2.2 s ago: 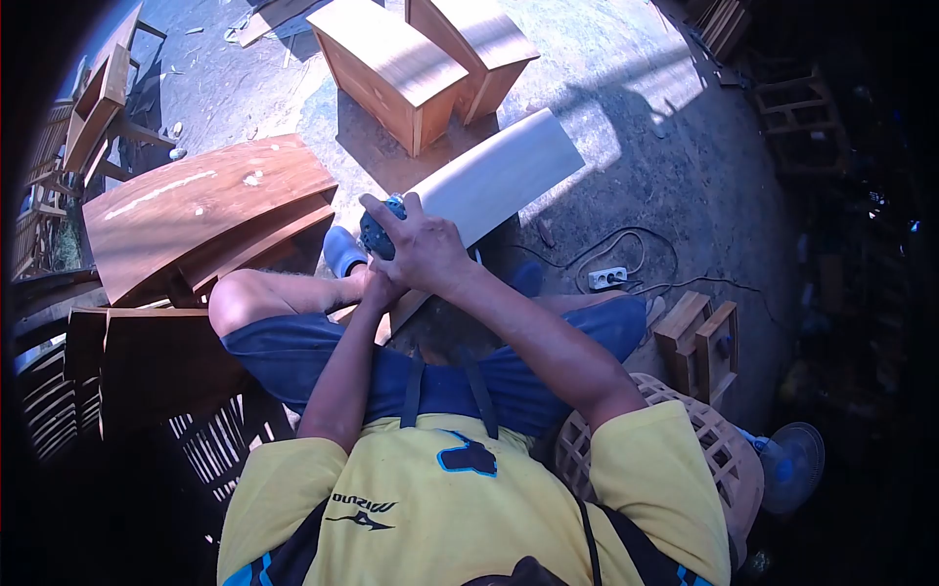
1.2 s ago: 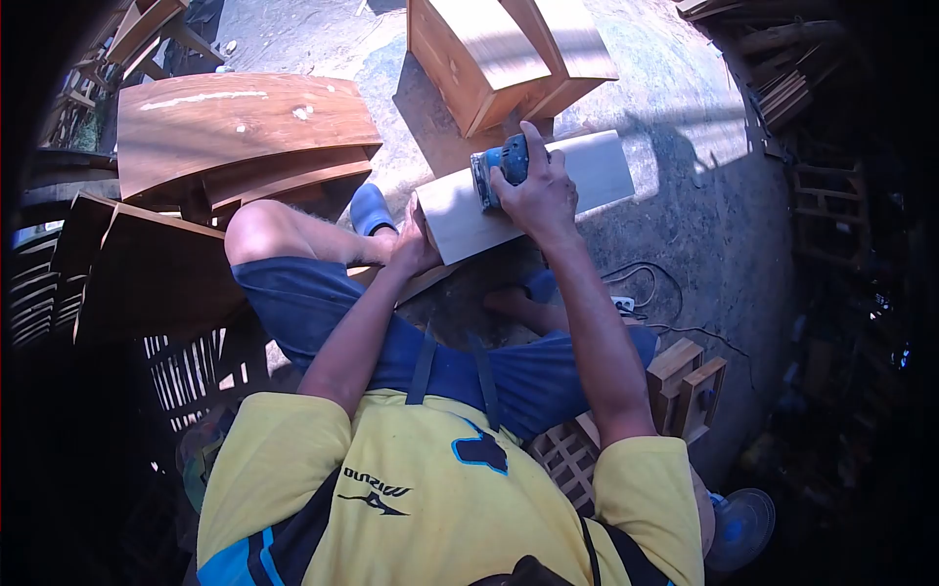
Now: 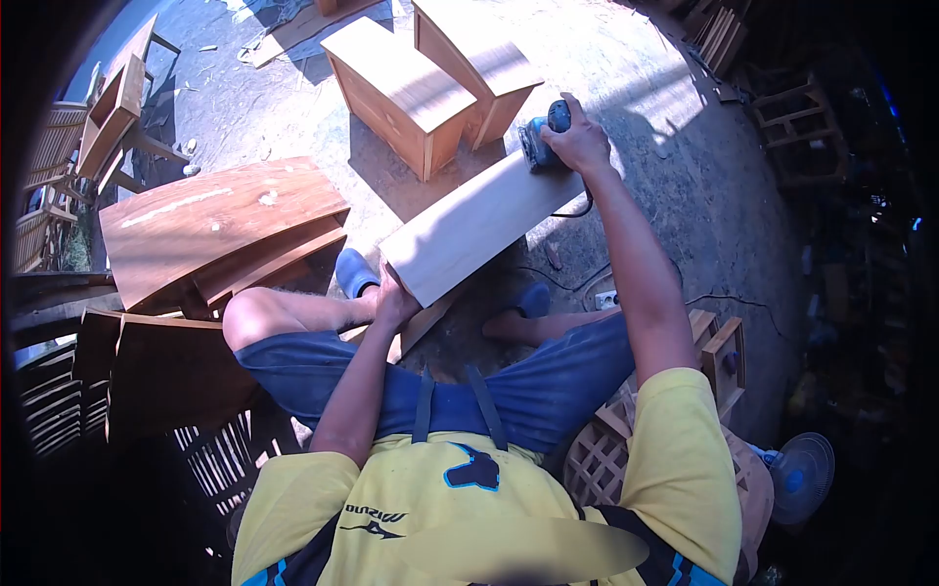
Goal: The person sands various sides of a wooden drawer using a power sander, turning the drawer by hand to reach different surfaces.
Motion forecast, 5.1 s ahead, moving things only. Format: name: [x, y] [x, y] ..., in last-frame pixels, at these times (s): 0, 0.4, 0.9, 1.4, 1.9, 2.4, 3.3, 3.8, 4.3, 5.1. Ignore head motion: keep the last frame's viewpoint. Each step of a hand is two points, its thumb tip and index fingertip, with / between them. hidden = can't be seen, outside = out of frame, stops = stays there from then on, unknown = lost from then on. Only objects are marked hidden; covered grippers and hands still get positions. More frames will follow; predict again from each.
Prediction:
blue power sander: [544, 136] [476, 182] [486, 202] [542, 156] [397, 263] [561, 158] [520, 216] [525, 185] [437, 229] [499, 175]
left hand: [427, 284]/[400, 253] [432, 290]/[397, 254] [428, 292]/[414, 264] [432, 282]/[408, 252] [432, 294]/[410, 260] [428, 287]/[405, 255] [428, 294]/[423, 269] [427, 287]/[415, 259] [423, 294]/[412, 263] [431, 284]/[398, 248]
right hand: [542, 130]/[564, 94] [472, 185]/[492, 134] [481, 215]/[489, 159] [539, 151]/[564, 112] [397, 286]/[385, 225] [559, 152]/[583, 113] [518, 225]/[531, 173] [521, 187]/[541, 140] [433, 249]/[431, 187] [496, 171]/[511, 124]

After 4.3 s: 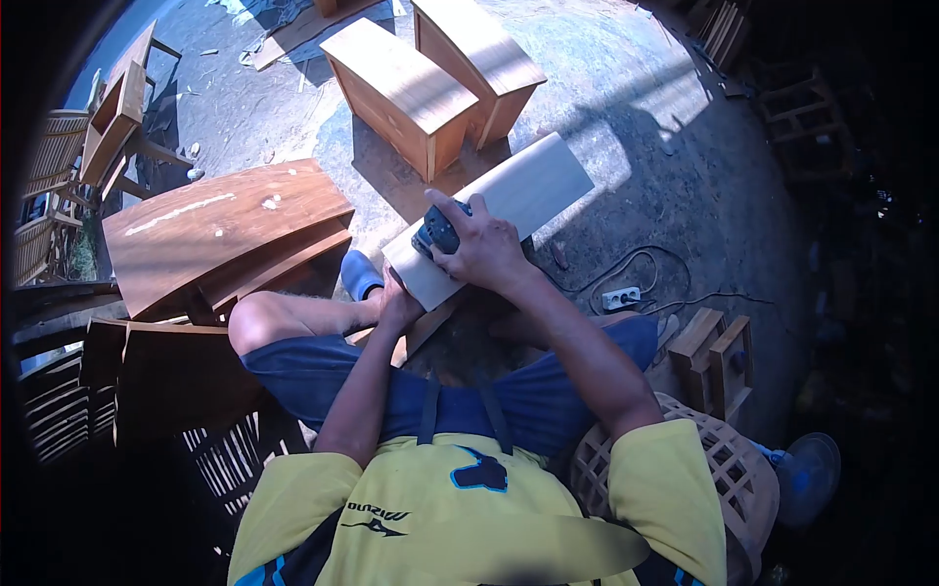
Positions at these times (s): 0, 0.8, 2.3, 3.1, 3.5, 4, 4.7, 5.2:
blue power sander: [439, 233] [501, 177] [559, 130] [547, 182] [538, 203] [411, 309] [428, 261] [426, 247]
left hand: [428, 296]/[417, 265] [436, 286]/[402, 250] [434, 296]/[419, 265] [440, 298]/[435, 269] [374, 265]/[346, 232] [363, 253]/[348, 224] [440, 246]/[423, 211] [466, 241]/[442, 221]
right hand: [435, 253]/[432, 191] [498, 173]/[513, 125] [556, 126]/[572, 88] [542, 187]/[558, 139] [537, 200]/[558, 155] [409, 320]/[404, 264] [414, 280]/[437, 221] [478, 260]/[468, 241]

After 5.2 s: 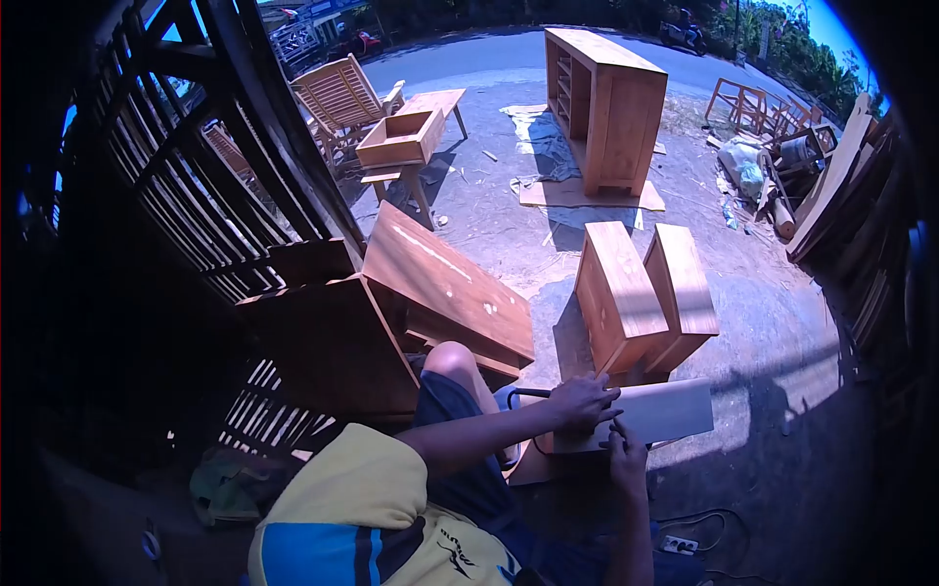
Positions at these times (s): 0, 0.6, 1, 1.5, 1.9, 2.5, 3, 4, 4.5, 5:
blue power sander: [590, 404] [632, 418] [678, 410] [722, 409] [693, 428] [582, 440] [688, 419] [598, 415] [714, 390] [649, 400]
left hand: [617, 414]/[609, 395] [645, 433]/[644, 412] [690, 412]/[689, 392] [737, 408]/[733, 389] [704, 436]/[702, 413] [588, 442]/[591, 421] [702, 420]/[699, 397] [606, 412]/[606, 393] [733, 387]/[724, 369] [665, 397]/[663, 375]
right hand: [614, 433]/[614, 419] [687, 466]/[688, 456] [709, 472]/[716, 461] [724, 476]/[732, 465] [730, 470]/[734, 461] [727, 467]/[733, 457] [734, 472]/[739, 463] [721, 458]/[726, 449] [729, 463]/[732, 455] [724, 458]/[727, 449]

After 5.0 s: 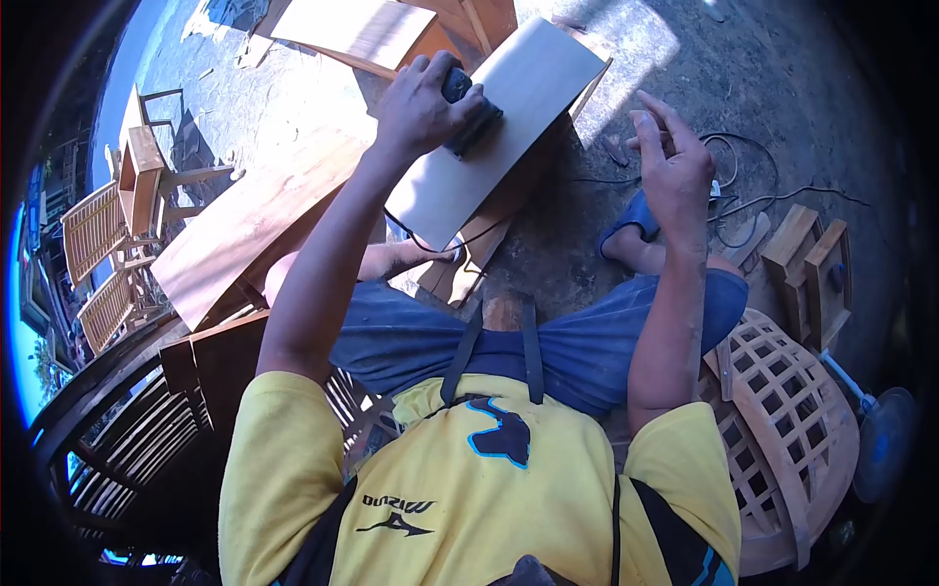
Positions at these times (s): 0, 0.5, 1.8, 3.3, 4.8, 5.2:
blue power sander: [467, 113] [405, 181] [578, 30] [614, 53] [468, 145] [507, 71]
left hand: [480, 93]/[453, 71] [408, 167]/[387, 148] [604, 18]/outside [643, 44]/[613, 25] [482, 130]/[454, 109] [498, 45]/[500, 42]
right hand: [642, 114]/[639, 94] [631, 120]/[629, 100] [650, 114]/[646, 97] [677, 121]/[674, 102] [585, 127]/[586, 107] [479, 73]/[519, 52]

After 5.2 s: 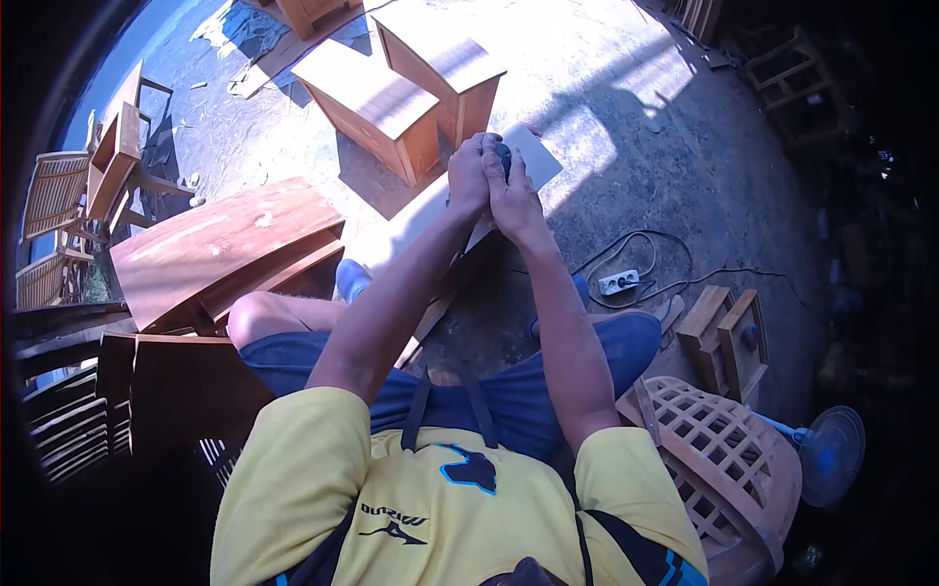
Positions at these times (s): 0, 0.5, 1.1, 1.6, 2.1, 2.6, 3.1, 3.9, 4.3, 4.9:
blue power sander: [497, 161] [505, 152] [415, 199] [351, 247] [358, 239] [365, 225] [465, 153] [528, 121] [418, 211] [465, 188]
left hand: [497, 139]/[494, 137] [313, 221]/[314, 208] [359, 246]/[353, 235] [374, 254]/[379, 244] [374, 255]/[381, 245] [378, 252]/[383, 246] [351, 238]/[376, 238] [375, 237]/[384, 239] [358, 239]/[375, 239] [360, 240]/[379, 242]
right hand: [484, 157]/[507, 148] [496, 152]/[531, 110] [412, 208]/[426, 149] [351, 264]/[352, 202] [359, 249]/[359, 193] [364, 232]/[370, 176] [461, 154]/[482, 101] [519, 129]/[544, 88] [422, 234]/[422, 170] [461, 200]/[479, 142]

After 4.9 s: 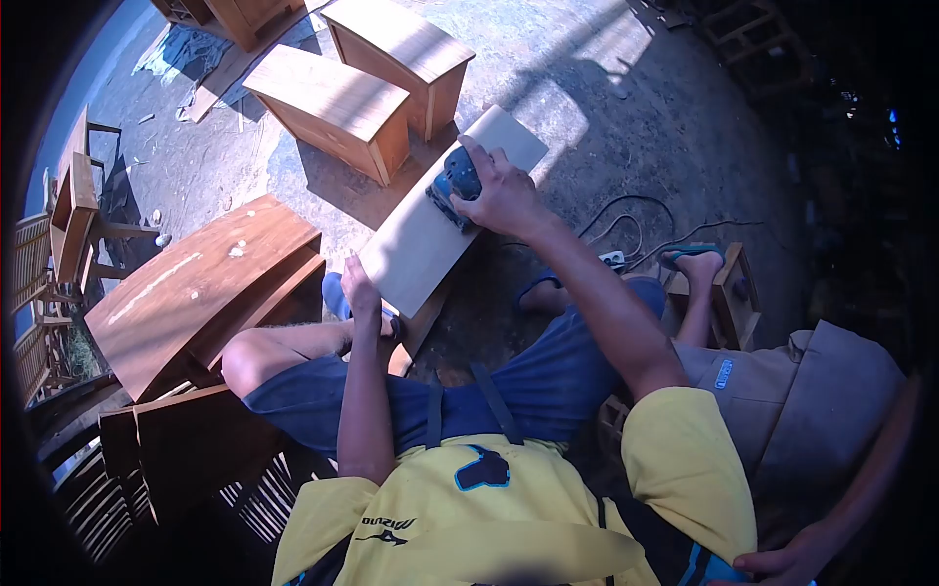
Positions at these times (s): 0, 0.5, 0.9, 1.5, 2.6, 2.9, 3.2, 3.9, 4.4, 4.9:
blue power sander: [458, 186] [523, 133] [416, 260] [436, 249] [389, 316] [409, 294] [413, 283] [393, 276] [516, 120] [470, 127]
left hand: [347, 255]/[366, 252] [350, 253]/[365, 251] [349, 254]/[367, 251] [352, 256]/[369, 247] [352, 253]/[375, 248] [350, 250]/[380, 246] [355, 249]/[382, 246] [360, 253]/[375, 247] [373, 243]/[370, 246] [355, 247]/[367, 252]
right hand: [456, 199]/[466, 135] [521, 134]/[541, 87] [424, 278]/[417, 214] [441, 263]/[443, 197] [420, 325]/[378, 286] [445, 297]/[392, 281] [453, 284]/[400, 273] [404, 292]/[383, 233] [505, 124]/[534, 85] [466, 133]/[483, 84]

